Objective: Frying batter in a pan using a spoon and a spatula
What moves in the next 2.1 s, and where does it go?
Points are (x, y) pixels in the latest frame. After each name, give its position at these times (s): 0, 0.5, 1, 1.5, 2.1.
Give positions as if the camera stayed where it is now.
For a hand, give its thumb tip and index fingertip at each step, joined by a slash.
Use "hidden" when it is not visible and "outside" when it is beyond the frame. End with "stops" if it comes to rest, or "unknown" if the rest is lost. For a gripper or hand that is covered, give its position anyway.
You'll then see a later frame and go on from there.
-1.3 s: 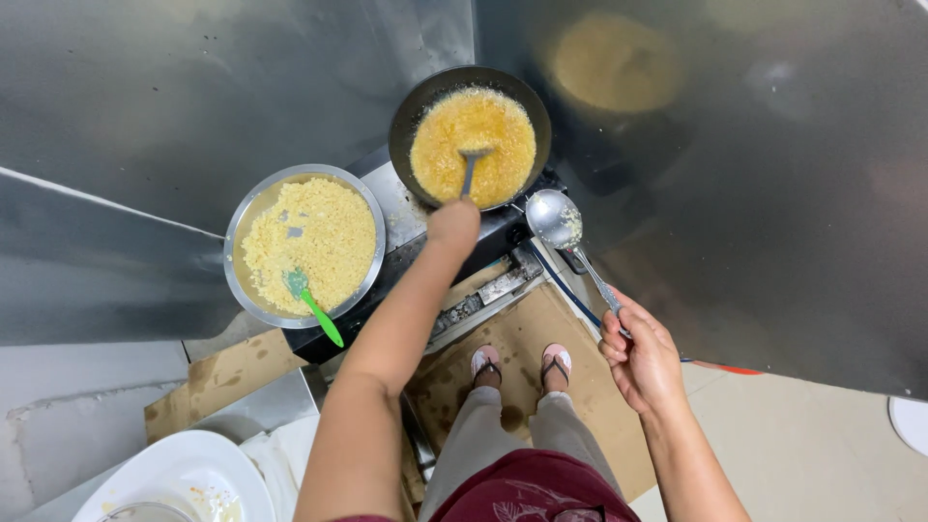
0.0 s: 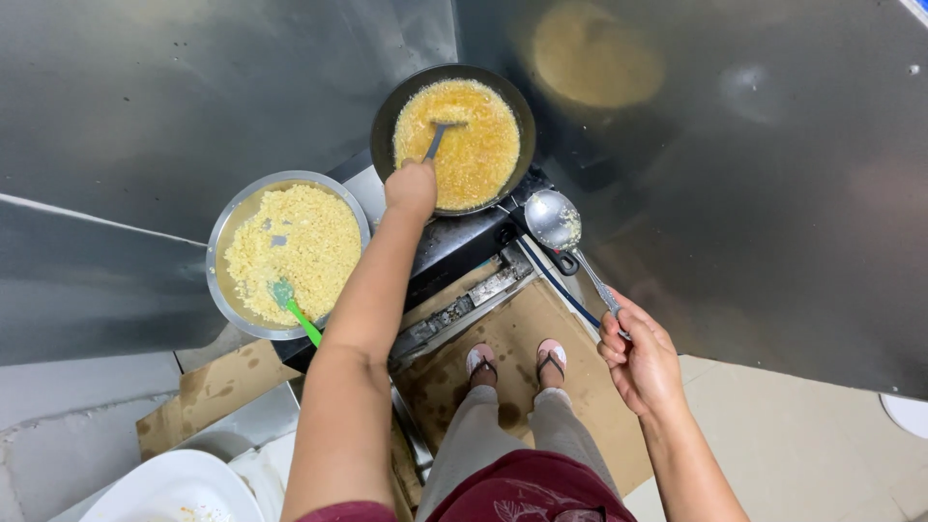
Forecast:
gray spatula: (441, 133) (449, 160) (428, 193) (441, 197) (451, 135)
large metal spoon: (570, 244) (560, 245) (549, 247) (557, 244) (570, 247)
left hand: (423, 174)/(425, 171) (430, 204)/(432, 208) (393, 218)/(396, 226) (413, 224)/(410, 233) (434, 173)/(433, 170)
right hand: (621, 312)/(607, 286) (613, 312)/(599, 287) (602, 314)/(587, 290) (610, 310)/(595, 286) (621, 313)/(607, 288)

